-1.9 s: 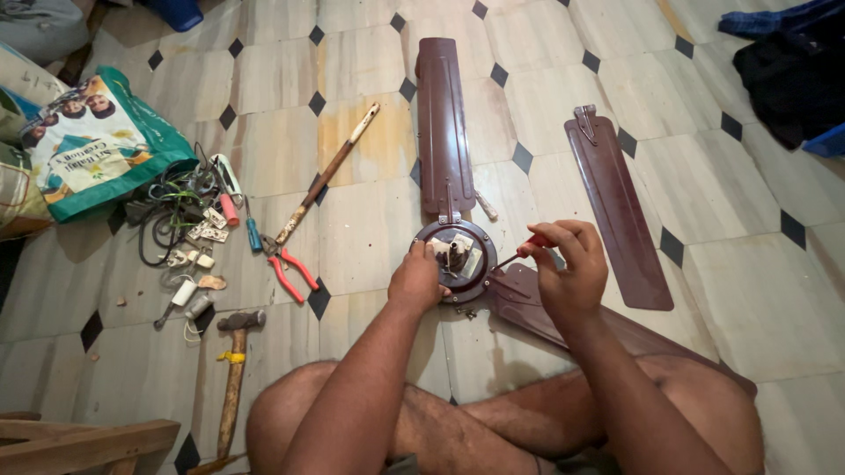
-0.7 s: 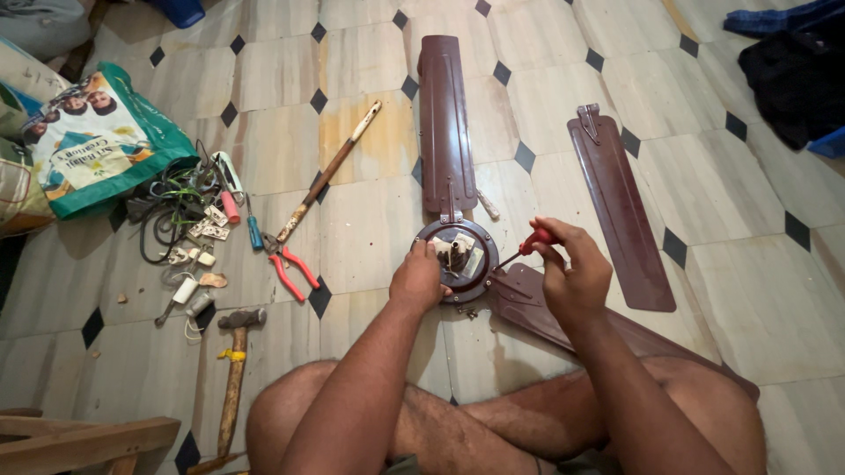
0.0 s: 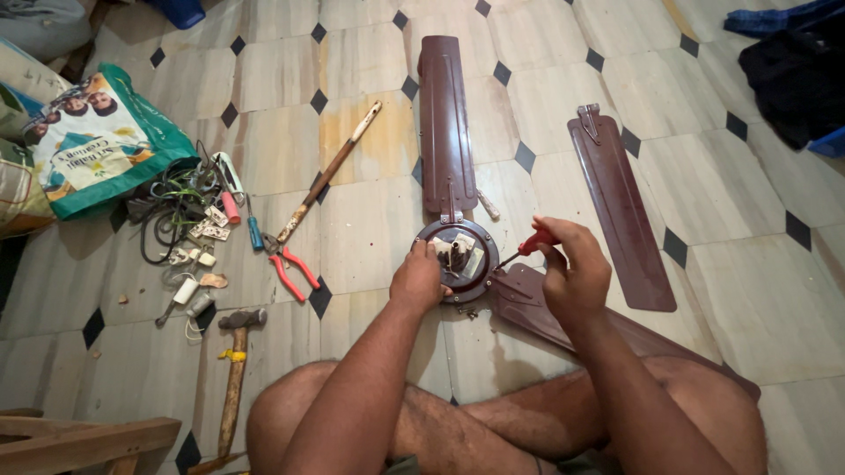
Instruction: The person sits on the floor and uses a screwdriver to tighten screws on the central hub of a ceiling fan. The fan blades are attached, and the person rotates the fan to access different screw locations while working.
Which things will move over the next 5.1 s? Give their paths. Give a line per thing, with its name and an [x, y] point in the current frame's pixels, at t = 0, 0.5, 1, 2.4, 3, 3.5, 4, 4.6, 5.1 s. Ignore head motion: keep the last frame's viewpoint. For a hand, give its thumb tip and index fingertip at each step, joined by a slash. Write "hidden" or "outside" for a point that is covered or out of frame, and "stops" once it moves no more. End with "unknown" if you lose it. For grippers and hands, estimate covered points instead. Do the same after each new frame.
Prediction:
right hand: [540, 241]/[537, 219] [530, 245]/[532, 220] [523, 248]/[531, 224] [536, 245]/[535, 225] [543, 238]/[546, 221] [531, 248]/[536, 229] [526, 243]/[529, 228] [530, 244]/[529, 227] [521, 246]/[528, 228]

